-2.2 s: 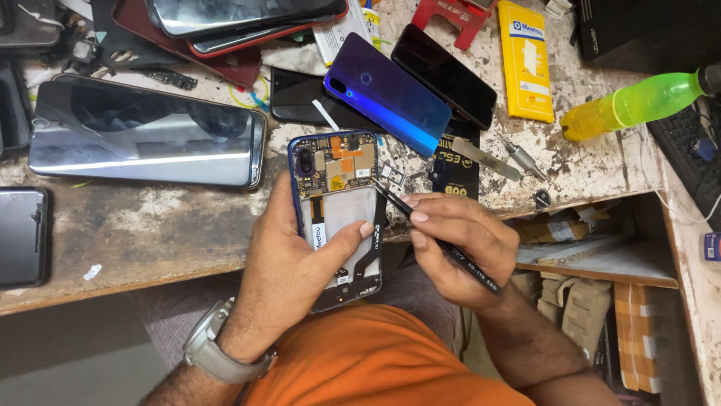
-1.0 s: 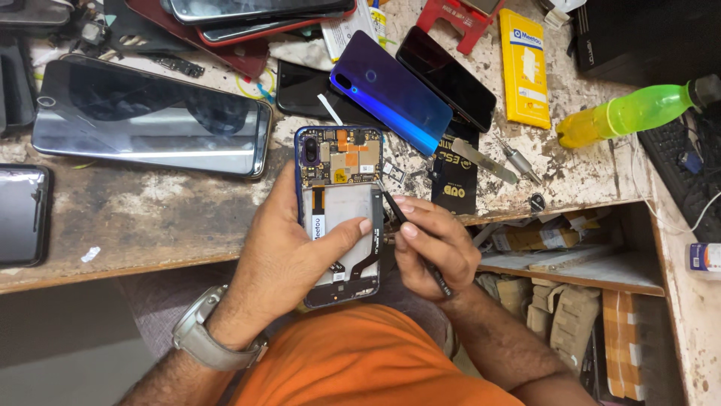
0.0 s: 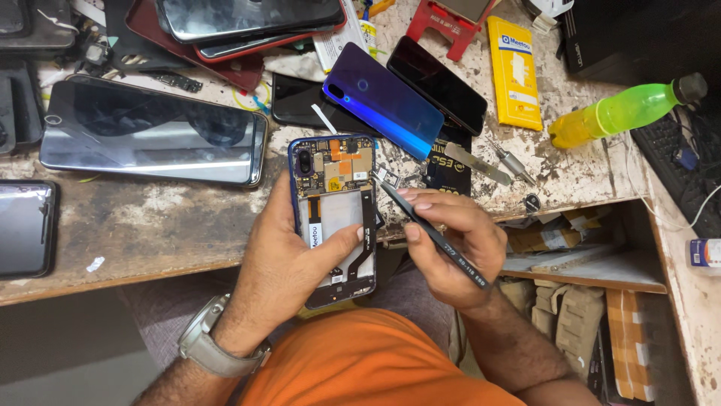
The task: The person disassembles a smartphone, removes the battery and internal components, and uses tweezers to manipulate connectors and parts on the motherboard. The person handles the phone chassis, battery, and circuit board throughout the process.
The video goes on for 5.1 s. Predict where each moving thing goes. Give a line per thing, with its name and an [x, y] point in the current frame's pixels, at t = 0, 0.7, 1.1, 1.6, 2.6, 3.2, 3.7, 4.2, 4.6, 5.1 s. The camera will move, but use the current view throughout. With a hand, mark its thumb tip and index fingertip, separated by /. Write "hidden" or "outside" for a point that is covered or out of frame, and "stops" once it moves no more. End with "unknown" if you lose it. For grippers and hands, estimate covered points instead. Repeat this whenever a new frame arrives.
black tweezers: [434, 235] [412, 232] [413, 233] [410, 229] [466, 207] [450, 230] [422, 240] [453, 198] [454, 183] [457, 179]
left hand: [356, 231]/[331, 173] [351, 227]/[331, 174] [350, 227]/[332, 176] [351, 227]/[330, 171] [338, 220]/[325, 167] [347, 214]/[327, 166] [353, 213]/[331, 170] stops
right hand: [408, 224]/[422, 207] [391, 224]/[407, 217] [392, 227]/[410, 220] [388, 229]/[404, 219] [451, 209]/[456, 191] [418, 214]/[416, 205] [397, 222]/[402, 210] [427, 191]/[422, 189] [435, 176]/[424, 174] [440, 173]/[430, 173]

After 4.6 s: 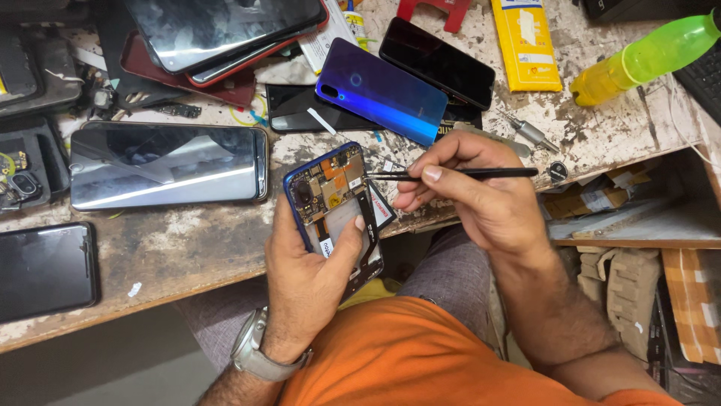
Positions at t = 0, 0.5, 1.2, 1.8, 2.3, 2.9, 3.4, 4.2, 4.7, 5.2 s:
opened blue phone chassis: [337, 220] [337, 223] [334, 222] [334, 226] [340, 234] [343, 235] [346, 244] [355, 253] [357, 253] [345, 250]
black tweezers: [453, 174] [456, 169] [455, 197] [446, 198] [405, 189] [397, 181] [409, 121] [418, 110] [421, 104] [433, 169]
left hand: [355, 220]/[331, 182] [356, 221]/[332, 181] [354, 219]/[329, 176] [351, 224]/[331, 179] [354, 226]/[334, 187] [357, 231]/[340, 191] [358, 246]/[348, 188] [362, 260]/[357, 197] [362, 261]/[356, 206] [356, 257]/[347, 193]
right hand: [432, 169]/[421, 168] [438, 165]/[427, 166] [426, 191]/[422, 187] [412, 196]/[417, 178] [368, 185]/[369, 168] [362, 182]/[358, 164] [380, 149]/[375, 133] [397, 157]/[386, 145] [396, 139]/[388, 127] [411, 183]/[415, 159]

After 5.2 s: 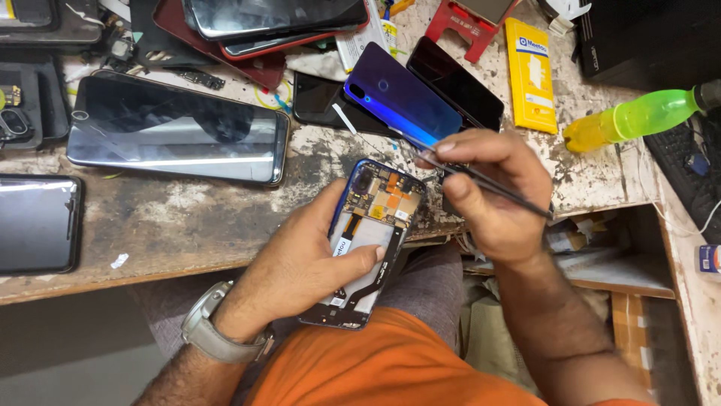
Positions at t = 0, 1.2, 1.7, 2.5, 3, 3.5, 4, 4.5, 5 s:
opened blue phone chassis: [365, 244] [370, 227] [367, 224] [360, 222] [360, 219] stops
black tweezers: [473, 176] [421, 244] [405, 255] [369, 246] [345, 218] [345, 215] [348, 211] [346, 210] [435, 255]
left hand: [378, 251]/[374, 188] [361, 240]/[374, 176] [360, 234]/[369, 173] [350, 229]/[364, 173] [348, 225]/[363, 171] stops
right hand: [451, 186]/[454, 164] [394, 238]/[400, 224] [380, 247]/[383, 234] [366, 252]/[361, 250] [363, 254]/[366, 251] [371, 263]/[372, 257] [371, 246]/[369, 239] [371, 253]/[378, 252] [399, 243]/[410, 229]

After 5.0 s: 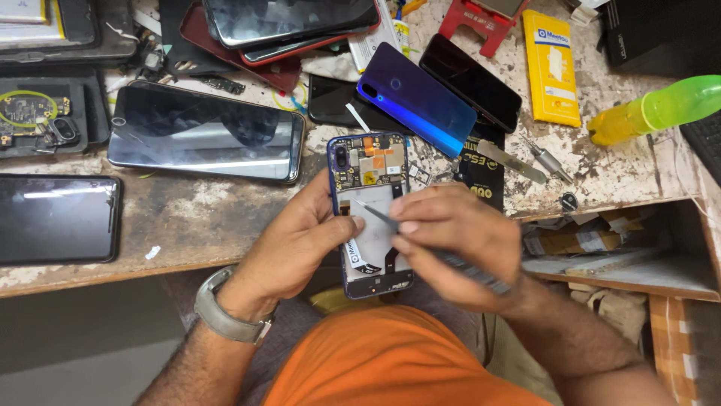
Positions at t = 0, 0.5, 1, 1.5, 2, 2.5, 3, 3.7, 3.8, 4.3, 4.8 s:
opened blue phone chassis: [372, 215] [384, 178] [389, 208] [357, 179] [349, 178] [345, 174] [344, 176] [333, 171] [331, 170] [327, 169] [319, 169]
black tweezers: [439, 251] [500, 221] [505, 116] [486, 228] [472, 246] [450, 284] [463, 226] [474, 263] [471, 267] [445, 295] [449, 275]
left hand: [356, 226]/[371, 172] [370, 208]/[358, 153] [375, 260]/[387, 197] [364, 238]/[354, 177] [358, 238]/[343, 173] [365, 238]/[342, 178] [363, 241]/[339, 175] [357, 234]/[320, 169] [357, 235]/[320, 172] [363, 230]/[321, 176] [359, 226]/[313, 173]
right hand: [405, 240]/[414, 226] [459, 216]/[471, 187] [447, 109]/[447, 99] [460, 227]/[462, 213] [442, 249]/[443, 233] [415, 257]/[422, 240] [440, 232]/[430, 221] [433, 252]/[435, 238] [430, 254]/[433, 239] [407, 258]/[415, 245] [413, 254]/[420, 239]

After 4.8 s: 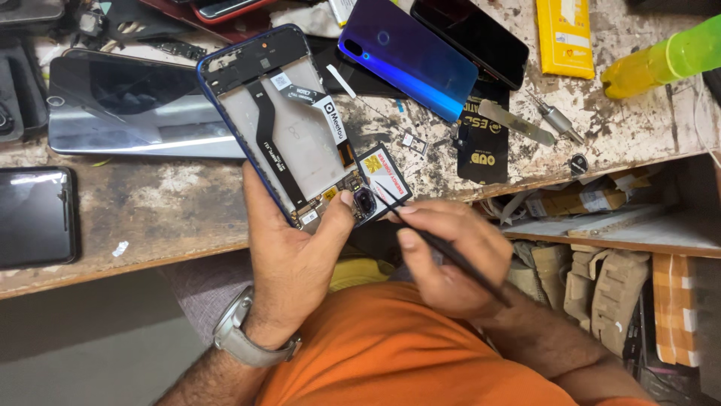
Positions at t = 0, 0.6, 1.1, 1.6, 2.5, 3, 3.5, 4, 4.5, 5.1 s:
opened blue phone chassis: [293, 131] [292, 129] [296, 122] [284, 114] [341, 231] [339, 232] [340, 234] [334, 226] stops
black tweezers: [446, 249] [451, 237] [460, 202] [442, 181] [459, 210] [475, 217] [466, 184] [444, 242] [424, 242] [421, 238]
left hand: [343, 197]/[286, 135] [347, 200]/[286, 140] [233, 175]/[284, 122] [268, 203]/[301, 156] [359, 225]/[365, 184] [357, 227]/[361, 187] [361, 231]/[365, 192] [345, 216]/[347, 179] [340, 217]/[340, 177] [339, 219]/[341, 185]
right hand: [405, 226]/[413, 210] [409, 217]/[411, 202] [425, 201]/[423, 187] [405, 178]/[412, 132] [445, 211]/[446, 176] [436, 211]/[439, 198] [448, 193]/[441, 183] [409, 228]/[422, 210] [400, 236]/[408, 227] [397, 227]/[402, 220]

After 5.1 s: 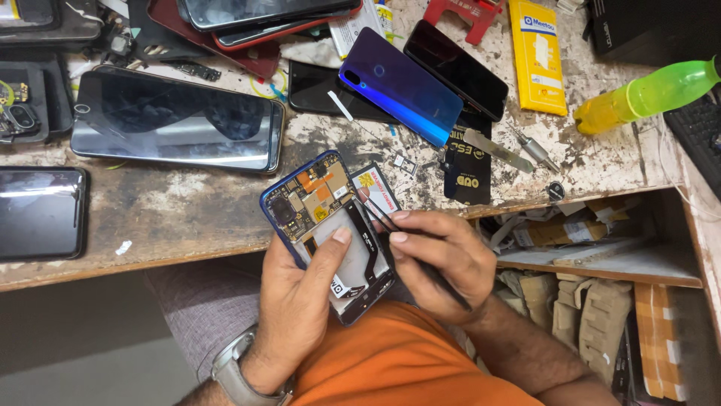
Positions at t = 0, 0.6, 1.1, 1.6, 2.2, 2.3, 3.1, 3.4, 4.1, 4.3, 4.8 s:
opened blue phone chassis: [331, 238] [332, 237] [324, 227] [315, 222] [326, 234] [326, 239] [349, 254] [348, 251] [357, 241] [353, 242] [351, 255]
black tweezers: [415, 254] [407, 260] [371, 245] [358, 239] [424, 237] [478, 235] [384, 245] [395, 257] [388, 260] [386, 261] [401, 266]
left hand: [339, 235]/[342, 205] [342, 240]/[341, 212] [331, 232]/[334, 203] [324, 221]/[319, 191] [331, 233]/[334, 193] [333, 236]/[341, 197] [349, 259]/[361, 221] [349, 256]/[361, 210] [356, 254]/[362, 206] [351, 254]/[362, 213] [353, 254]/[366, 212]
right hand: [393, 244]/[398, 236] [383, 246]/[384, 228] [360, 249]/[350, 232] [350, 257]/[338, 230] [396, 243]/[394, 223] [420, 233]/[412, 218] [398, 237]/[388, 225] [389, 235]/[389, 223] [398, 234]/[387, 227] [391, 230]/[390, 221] [395, 233]/[385, 220]

